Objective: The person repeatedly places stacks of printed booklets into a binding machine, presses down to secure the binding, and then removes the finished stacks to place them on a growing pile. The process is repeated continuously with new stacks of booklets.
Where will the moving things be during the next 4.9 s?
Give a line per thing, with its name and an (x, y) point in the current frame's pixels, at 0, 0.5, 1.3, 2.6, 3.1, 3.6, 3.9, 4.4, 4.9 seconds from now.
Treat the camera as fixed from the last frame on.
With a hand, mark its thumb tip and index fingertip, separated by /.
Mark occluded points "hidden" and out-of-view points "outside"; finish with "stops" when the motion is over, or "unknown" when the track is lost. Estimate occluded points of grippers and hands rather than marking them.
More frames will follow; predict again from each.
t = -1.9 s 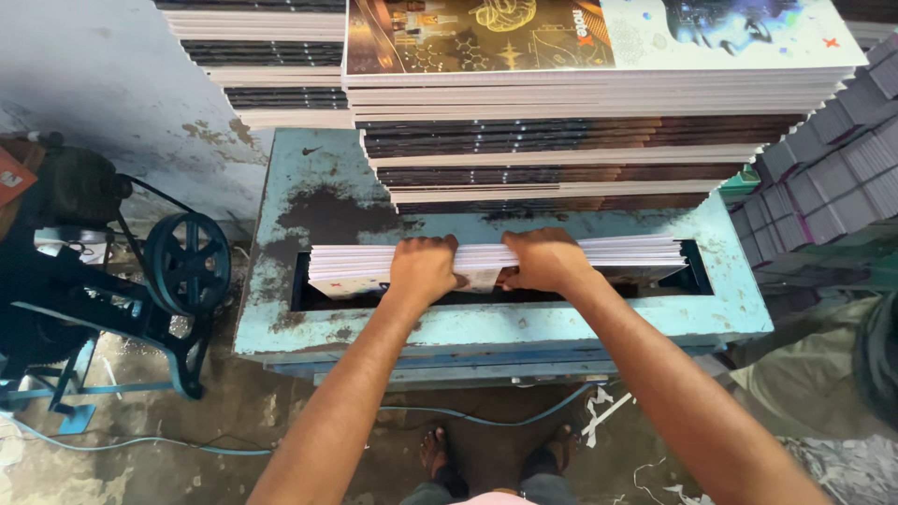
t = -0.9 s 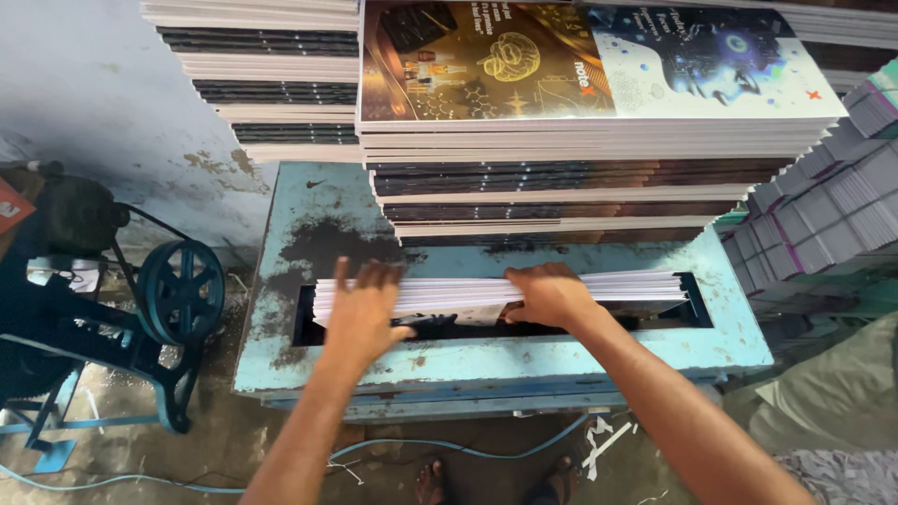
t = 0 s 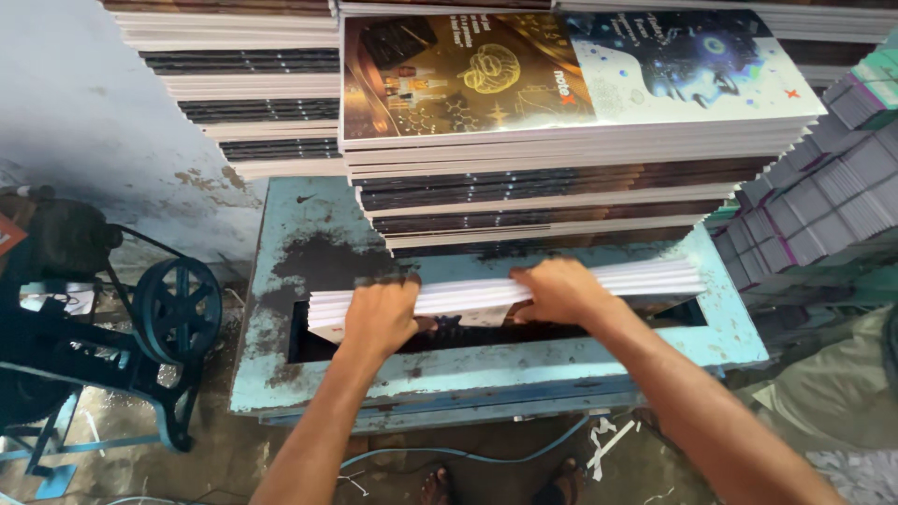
stack of printed booklets: (498, 299) (649, 278) (711, 316) hidden hidden hidden hidden hidden hidden
stack of booklets with gold and blue cover: (575, 79) (575, 79) (575, 79) (604, 90) (609, 99) (607, 95) (615, 104) (607, 129) (646, 94)
left hand: (434, 325)/(408, 296) (548, 315)/(541, 291) (643, 345)/(637, 315) (522, 192)/(505, 185) (583, 203)/(571, 222) (534, 165)/(550, 127) (539, 172)/(555, 138) (536, 200)/(548, 164) (505, 129)/(519, 100)
right hand: (518, 319)/(517, 279) (682, 300)/(681, 256) (661, 179)/(664, 82) (634, 166)/(611, 100) (683, 177)/(687, 101) (709, 154)/(698, 104) (702, 160)/(722, 96) (767, 144)/(754, 124) (821, 85)/(845, 40)

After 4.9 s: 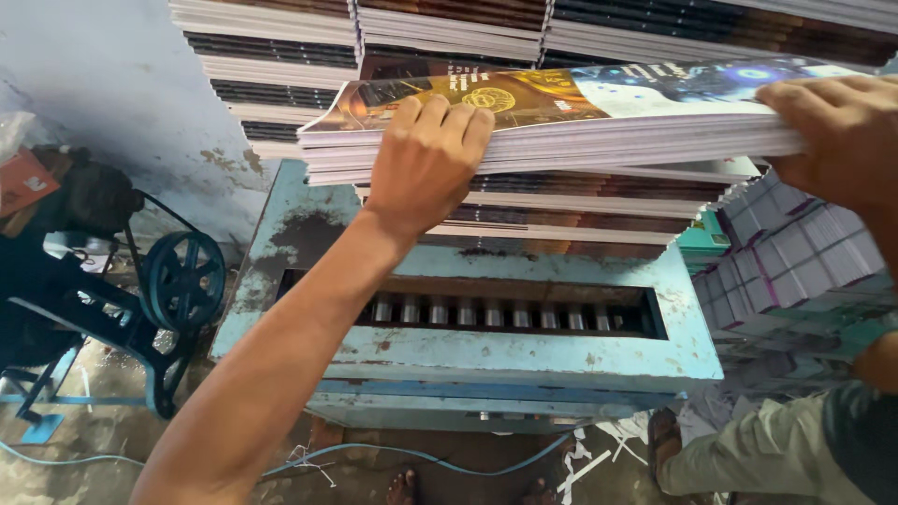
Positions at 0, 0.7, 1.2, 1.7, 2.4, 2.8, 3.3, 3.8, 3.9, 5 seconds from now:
stack of booklets with gold and blue cover: (596, 119) (623, 271) (599, 282) (560, 282) (478, 297) (481, 295) (484, 300) (487, 290) (487, 290) (475, 291)
left hand: (465, 133)/(478, 109) (504, 287)/(512, 266) (497, 304)/(486, 278) (468, 309)/(458, 285) (417, 314)/(410, 293) (405, 319)/(385, 257) (351, 276)/(320, 263) (484, 317)/(476, 271) (481, 317)/(474, 280) (465, 316)/(460, 281)
right hand: (751, 129)/(768, 92) (788, 310)/(783, 270) (685, 298)/(682, 269) (651, 302)/(646, 270) (577, 324)/(578, 301) (587, 327)/(610, 275) (628, 320)/(635, 291) (687, 360)/(707, 347) (688, 402)/(700, 406) (492, 422)/(489, 417)

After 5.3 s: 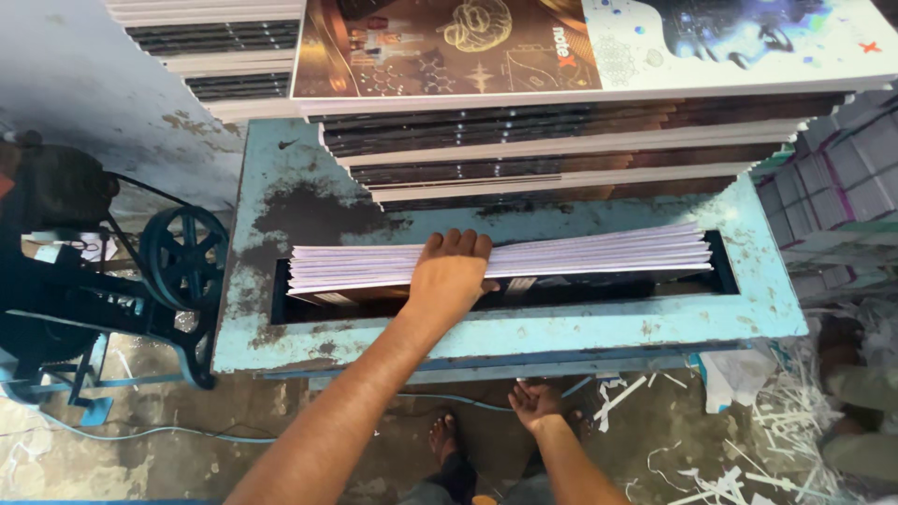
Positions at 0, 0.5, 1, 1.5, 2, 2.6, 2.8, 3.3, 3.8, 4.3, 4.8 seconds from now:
single booklet with brown and blue cover: (589, 38) (589, 38) (589, 38) (589, 38) (589, 38) (589, 38) (589, 38) (572, 34) (593, 93) (637, 83) outside
left hand: (491, 289)/(481, 250) (492, 290)/(481, 252) (494, 291)/(483, 253) (496, 290)/(482, 253) (493, 290)/(479, 252) (495, 292)/(480, 250) (511, 272)/(496, 230) (504, 116)/(510, 82) (589, 185)/(540, 160) (521, 80)/(529, 74) (586, 63)/(575, 62)
right hand: (528, 379)/(522, 372) (501, 416)/(489, 411) (538, 290)/(553, 205) (532, 288)/(538, 218) (534, 291)/(546, 245) (533, 288)/(546, 243) (533, 293)/(542, 241) (575, 190)/(578, 179) (651, 140)/(654, 117) (765, 62)/outside outside

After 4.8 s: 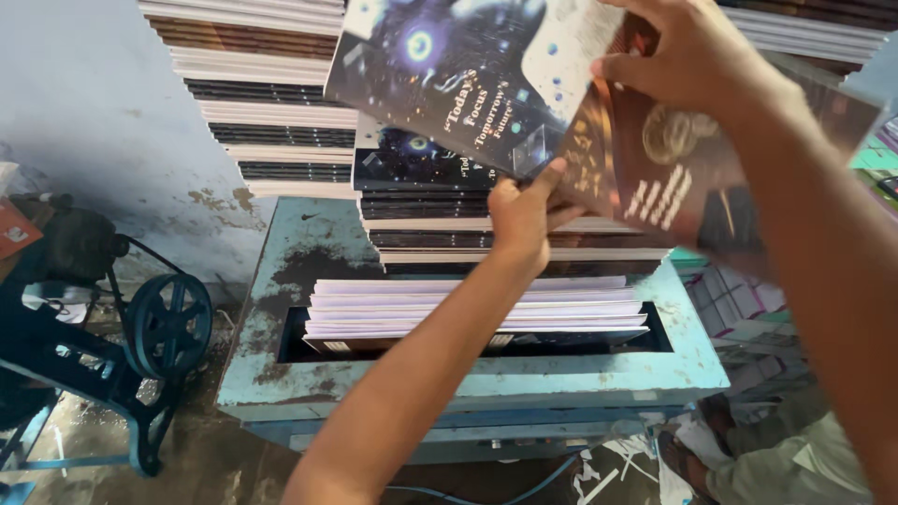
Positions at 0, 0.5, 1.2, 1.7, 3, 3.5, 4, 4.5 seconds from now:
stack of booklets with gold and blue cover: (477, 311) (477, 311) (477, 311) (477, 311) (498, 289) (491, 286) (484, 293) (478, 298)
single booklet with brown and blue cover: (589, 105) (539, 141) (538, 136) (550, 131) stops
left hand: (559, 166)/(551, 166) (554, 183)/(564, 196) (448, 205)/(456, 129) (453, 212)/(450, 140) (472, 341)/(462, 275) (457, 333)/(446, 288) (459, 337)/(446, 284) (459, 338)/(441, 300)
right hand: (603, 74)/(607, 7) (594, 210)/(563, 155) (576, 209)/(566, 141) (573, 207)/(580, 151) (487, 339)/(496, 292) (485, 336)/(500, 299) stops

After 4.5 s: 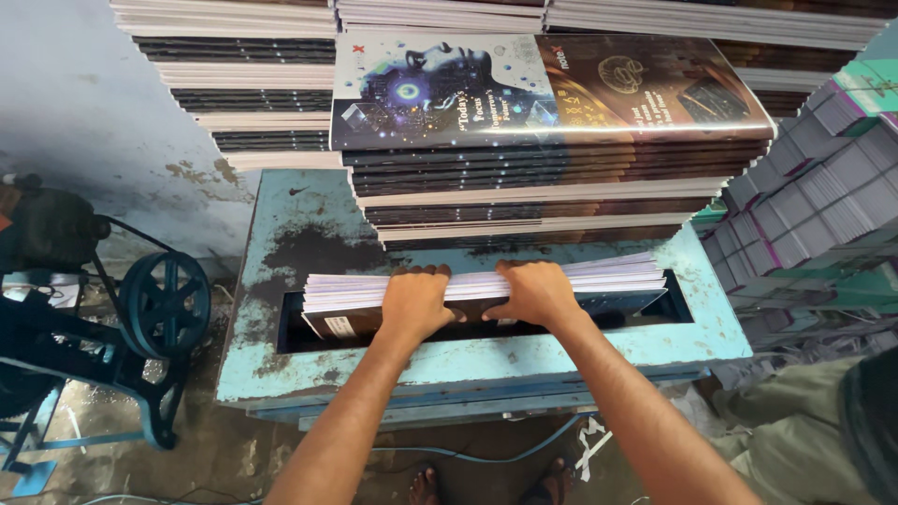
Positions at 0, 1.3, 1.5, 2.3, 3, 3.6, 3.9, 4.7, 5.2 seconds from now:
stack of booklets with gold and blue cover: (484, 293) (484, 297) (484, 295) (484, 298) (565, 271) (693, 299) (682, 311) (715, 373) (721, 391)
stack of booklets with brown and blue cover: (554, 166) (554, 166) (554, 166) (554, 166) (554, 166) (554, 166) (554, 166) (554, 166) (547, 114)
left hand: (463, 319)/(442, 281) (414, 325)/(399, 278) (415, 324)/(396, 287) (415, 326)/(394, 296) (459, 297)/(443, 276) (607, 316)/(605, 315) (615, 321)/(610, 317) (682, 432)/(651, 381) (442, 141)/(453, 163)
right hand: (489, 317)/(503, 278) (489, 319)/(509, 282) (490, 318)/(509, 282) (492, 321)/(503, 277) (573, 298)/(594, 246) (705, 320)/(706, 274) (687, 262)/(662, 189) (564, 180)/(534, 105) (563, 168)/(543, 110)

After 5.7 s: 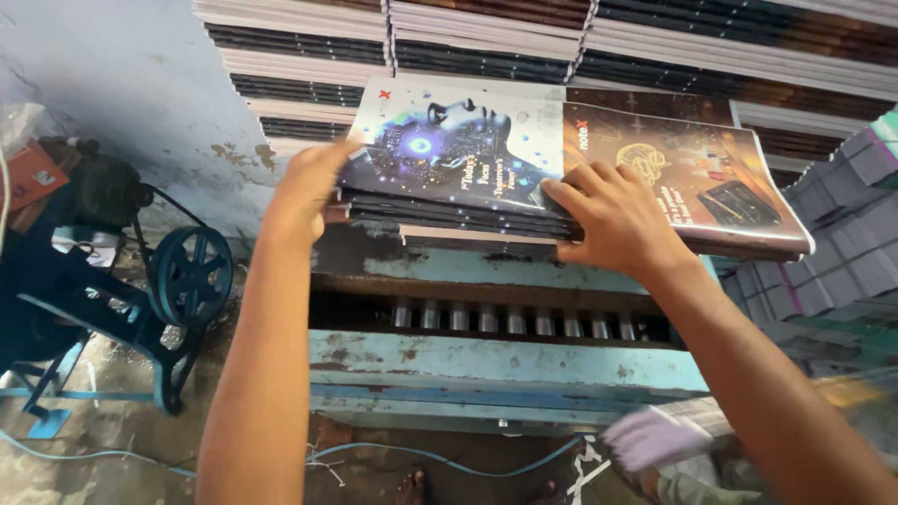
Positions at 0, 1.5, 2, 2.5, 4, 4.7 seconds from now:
stack of booklets with brown and blue cover: (564, 175) (588, 272) (572, 283) (569, 293) (502, 307) (478, 312)
left hand: (348, 136)/(357, 157) (395, 315)/(386, 286) (432, 306)/(421, 244) (489, 309)/(484, 281) (344, 327)/(321, 272) (468, 325)/(470, 288)
right hand: (557, 252)/(543, 182) (762, 288)/(761, 279) (739, 303)/(736, 291) (732, 311)/(728, 303) (660, 336)/(658, 290) (636, 340)/(636, 306)

